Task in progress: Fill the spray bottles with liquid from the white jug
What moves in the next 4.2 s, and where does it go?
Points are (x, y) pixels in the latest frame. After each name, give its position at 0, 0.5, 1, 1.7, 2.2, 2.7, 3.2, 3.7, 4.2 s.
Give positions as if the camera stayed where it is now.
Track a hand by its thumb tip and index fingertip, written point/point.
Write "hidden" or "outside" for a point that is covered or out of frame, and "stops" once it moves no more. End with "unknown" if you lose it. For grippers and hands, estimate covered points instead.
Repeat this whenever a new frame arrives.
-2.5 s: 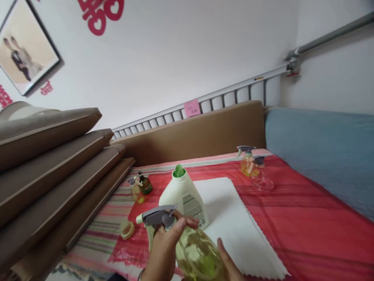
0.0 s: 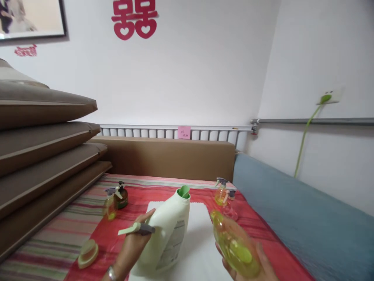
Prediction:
white detergent jug: (165, 234) (170, 242) (171, 242) (170, 243) (169, 242) (159, 229) (158, 224) stops
yellow-green spray bottle body: (236, 246) (230, 213) (228, 207) (221, 198) (201, 197) (217, 218) (204, 236) (190, 257) outside
grey and pale green spray head: (138, 229) (145, 231) (147, 233) (146, 234) (145, 239) (131, 225) (132, 224) (88, 225) (85, 229)
left hand: (152, 229)/(153, 211) (152, 236)/(163, 217) (152, 239)/(164, 218) (153, 238)/(165, 218) (151, 242)/(165, 222) (144, 229)/(147, 210) (145, 226)/(145, 210) (108, 211)/(110, 203) (106, 214)/(110, 205)
right hand: (255, 234)/(234, 226) (242, 203)/(231, 200) (236, 193)/(228, 191) (220, 186)/(221, 178) (200, 202)/(192, 179) (226, 210)/(218, 204) unknown

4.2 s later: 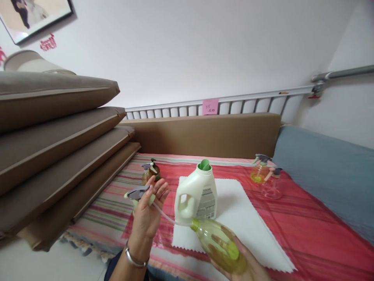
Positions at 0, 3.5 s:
yellow-green spray bottle body: (219, 244) (197, 251)
grey and pale green spray head: (139, 195) (163, 205)
left hand: (154, 185)/(154, 178) (183, 200)/(188, 219)
right hand: (238, 236)/(223, 227) (213, 261)/(196, 240)

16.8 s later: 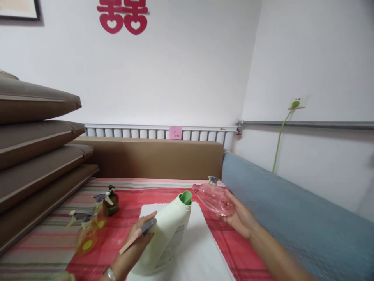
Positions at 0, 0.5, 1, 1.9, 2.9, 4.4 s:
white detergent jug: (165, 236) (166, 235) (167, 234) (161, 236) (151, 239) (154, 225)
pink spray bottle body: (214, 200) (213, 196) (212, 189) (192, 179) (178, 178) (159, 278)
grey and pink spray head: (143, 229) (146, 227) (146, 227) (139, 229) (124, 232) (100, 248)
left hand: (151, 234)/(155, 214) (152, 231)/(157, 212) (151, 231)/(157, 211) (146, 234)/(152, 214) (137, 231)/(138, 218) (118, 223)/(132, 217)
right hand: (223, 192)/(218, 192) (221, 186)/(217, 184) (215, 178)/(215, 176) (189, 177)/(191, 159) (172, 174)/(176, 159) (176, 263)/(171, 253)

